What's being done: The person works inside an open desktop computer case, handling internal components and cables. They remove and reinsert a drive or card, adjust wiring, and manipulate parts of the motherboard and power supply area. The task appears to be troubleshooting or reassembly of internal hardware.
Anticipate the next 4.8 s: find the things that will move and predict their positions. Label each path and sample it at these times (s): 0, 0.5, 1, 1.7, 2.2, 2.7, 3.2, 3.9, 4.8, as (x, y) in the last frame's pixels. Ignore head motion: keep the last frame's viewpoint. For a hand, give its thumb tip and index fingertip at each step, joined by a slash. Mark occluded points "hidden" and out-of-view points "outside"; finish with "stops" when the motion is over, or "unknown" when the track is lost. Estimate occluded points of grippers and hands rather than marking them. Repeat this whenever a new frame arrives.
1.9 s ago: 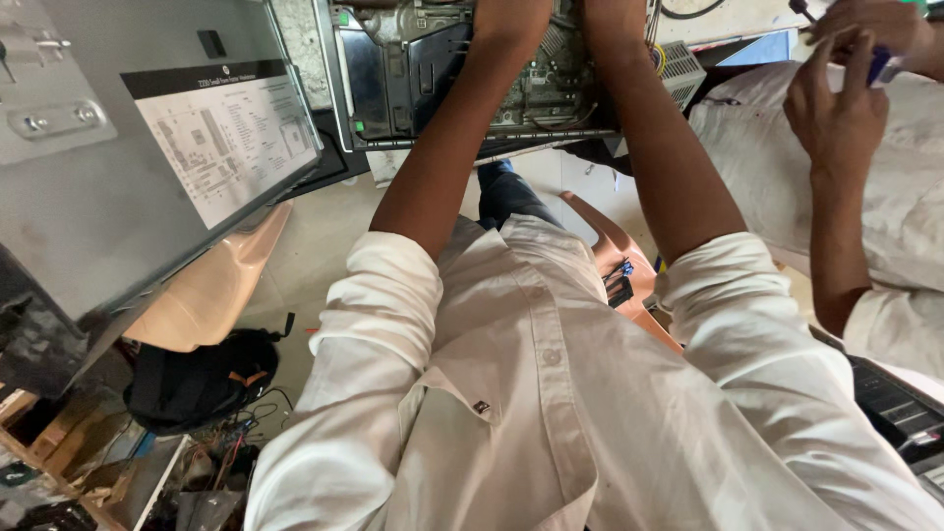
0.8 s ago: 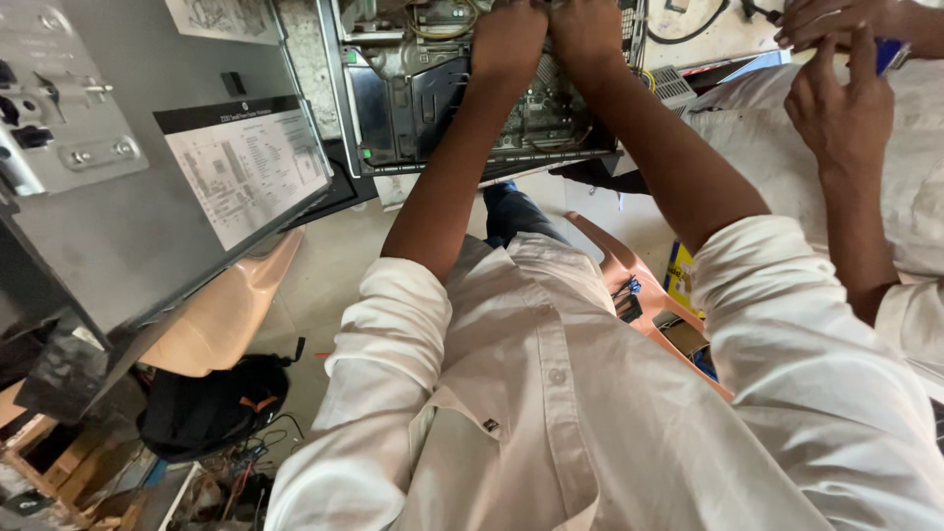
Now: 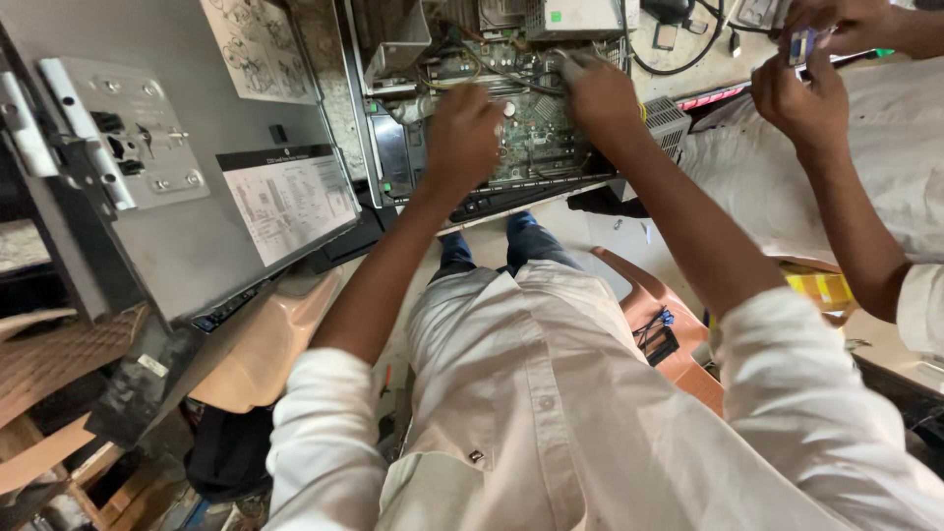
open desktop computer case: (494, 81) (526, 82) (573, 70) (535, 95) (507, 99) (493, 105) (470, 99) (446, 43) (405, 49)
power cable with white connector: (509, 81) (524, 89) (524, 89) (524, 89) (524, 89) (524, 89) (460, 139) (472, 81) (475, 105)
left hand: (489, 121)/(499, 103) (434, 162)/(421, 127) (440, 163)/(425, 128) (439, 163)/(423, 130) (446, 166)/(430, 131) (439, 164)/(408, 137) (444, 164)/(409, 118) (417, 140)/(389, 115) (427, 134)/(403, 115)
right hand: (571, 84)/(570, 74) (655, 154)/(650, 146) (630, 128)/(639, 102) (546, 186)/(544, 167) (615, 18)/outside outside (464, 136)/(455, 133) (472, 69)/(495, 68) (458, 89)/(450, 75)

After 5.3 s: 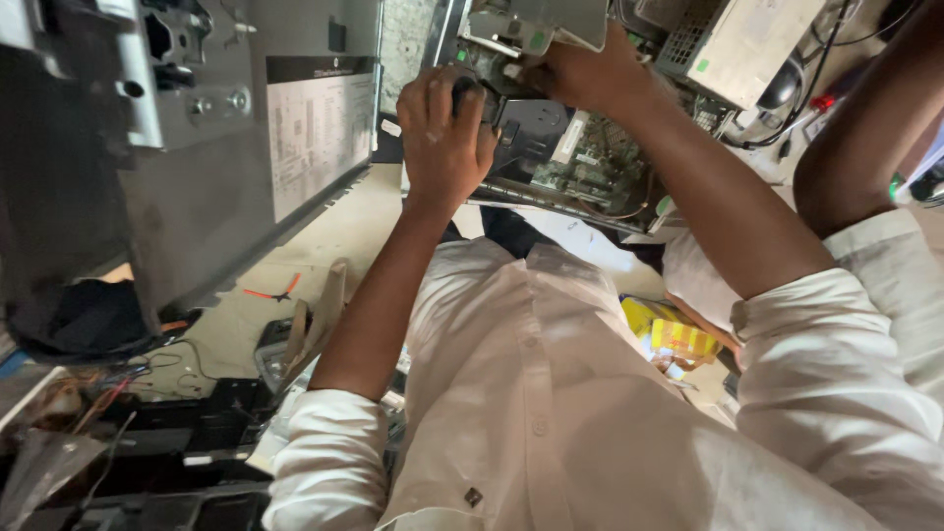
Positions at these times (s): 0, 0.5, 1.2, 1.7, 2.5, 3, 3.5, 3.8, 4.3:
open desktop computer case: (597, 89) (598, 136) (624, 92) (611, 91) (614, 79) (627, 81) stops
power cable with white connector: (519, 77) (537, 84) (471, 60) (497, 72) (511, 81) (542, 91) (537, 126) (544, 119) (574, 82)
left hand: (485, 123)/(476, 99) (482, 140)/(484, 96) (514, 121)/(498, 99) (506, 126)/(494, 102) (512, 121)/(500, 100) (528, 125)/(524, 82) (548, 108)/(538, 111) (540, 117)/(534, 121) (519, 88)/(521, 67)
right hand: (533, 78)/(536, 55) (558, 89)/(564, 82) (513, 41)/(512, 23) (534, 62)/(532, 48) (545, 81)/(541, 72) (569, 99)/(561, 87) (574, 136)/(570, 113) (590, 131)/(588, 113) (602, 93)/(606, 88)

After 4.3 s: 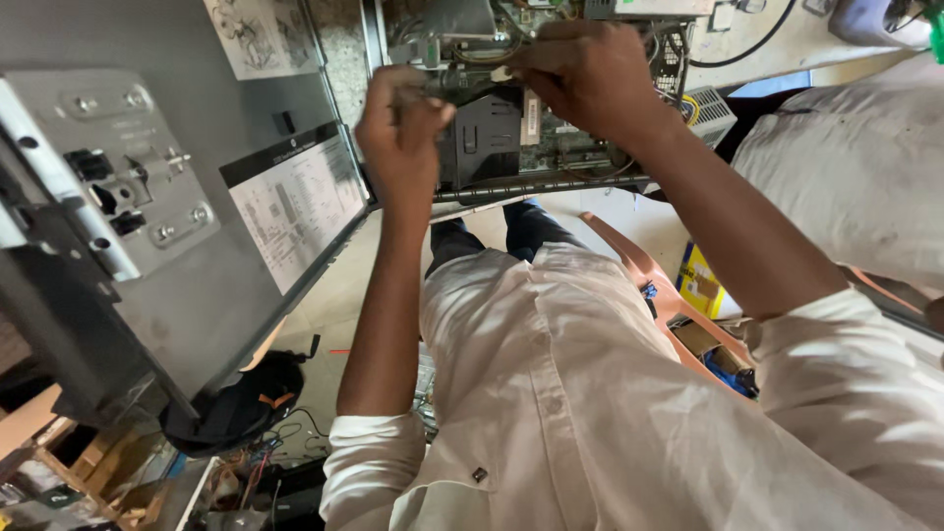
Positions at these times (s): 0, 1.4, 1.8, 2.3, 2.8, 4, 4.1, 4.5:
open desktop computer case: (531, 74) (504, 68) (502, 63) (513, 63) (509, 65) (538, 42) stops
power cable with white connector: (509, 72) (473, 93) (474, 88) (482, 84) (487, 84) (475, 71) (476, 76) (484, 80)
left hand: (439, 107)/(434, 88) (408, 110)/(381, 76) (405, 108)/(380, 77) (401, 105)/(381, 75) (403, 100)/(379, 69) (417, 104)/(392, 77) stops
right hand: (519, 81)/(521, 75) (490, 78)/(478, 69) (487, 87)/(472, 77) (496, 78)/(490, 65) (500, 76)/(489, 54) (491, 75)/(489, 65) (492, 77)/(488, 66) (497, 71)/(494, 54)

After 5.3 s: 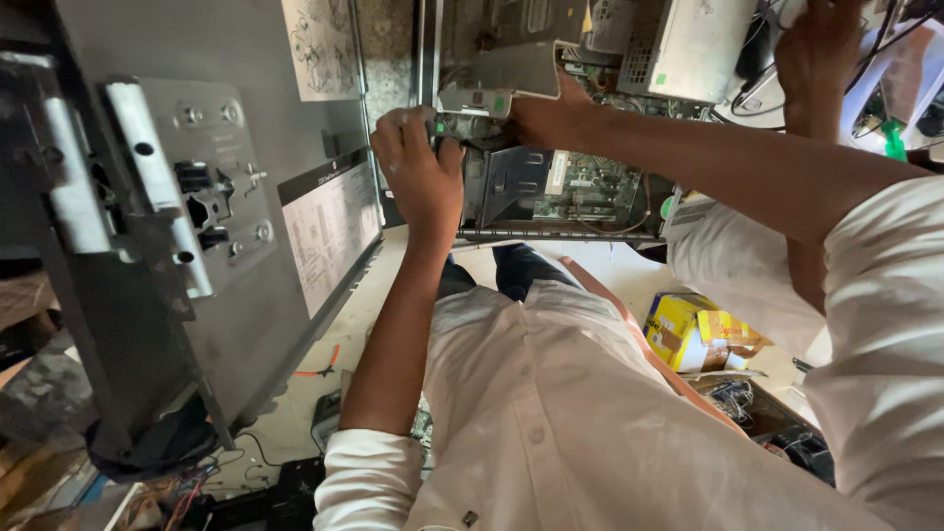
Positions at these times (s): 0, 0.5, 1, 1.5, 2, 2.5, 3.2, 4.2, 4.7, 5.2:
open desktop computer case: (563, 103) (559, 104) (555, 109) (552, 112) (577, 112) (568, 115) (563, 120) (570, 121) (569, 113) (577, 108)
power cable with white connector: (504, 130) (496, 127) (498, 126) (499, 120) (498, 100) (512, 109) (499, 108) (504, 110) (493, 117) (486, 110)
left hand: (447, 139)/(430, 109) (446, 139)/(428, 110) (448, 137)/(430, 106) (440, 137)/(426, 109) (434, 155)/(409, 119) (431, 158)/(406, 133) stops
right hand: (514, 118)/(497, 95) (522, 114)/(506, 101) (532, 115)/(523, 110) (535, 112)/(527, 104) (527, 82)/(509, 78) (520, 97)/(487, 93) (523, 101)/(502, 94) (520, 95)/(504, 87) (516, 105)/(503, 94) (513, 108)/(505, 104)

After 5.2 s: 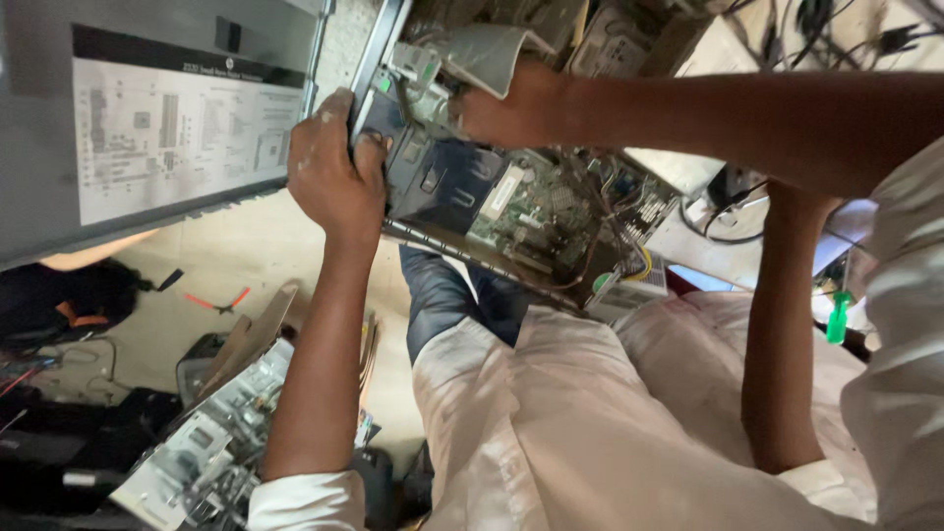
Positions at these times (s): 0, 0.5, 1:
right hand: (483, 119)/(477, 112) (495, 119)/(489, 114) (504, 112)/(499, 108)

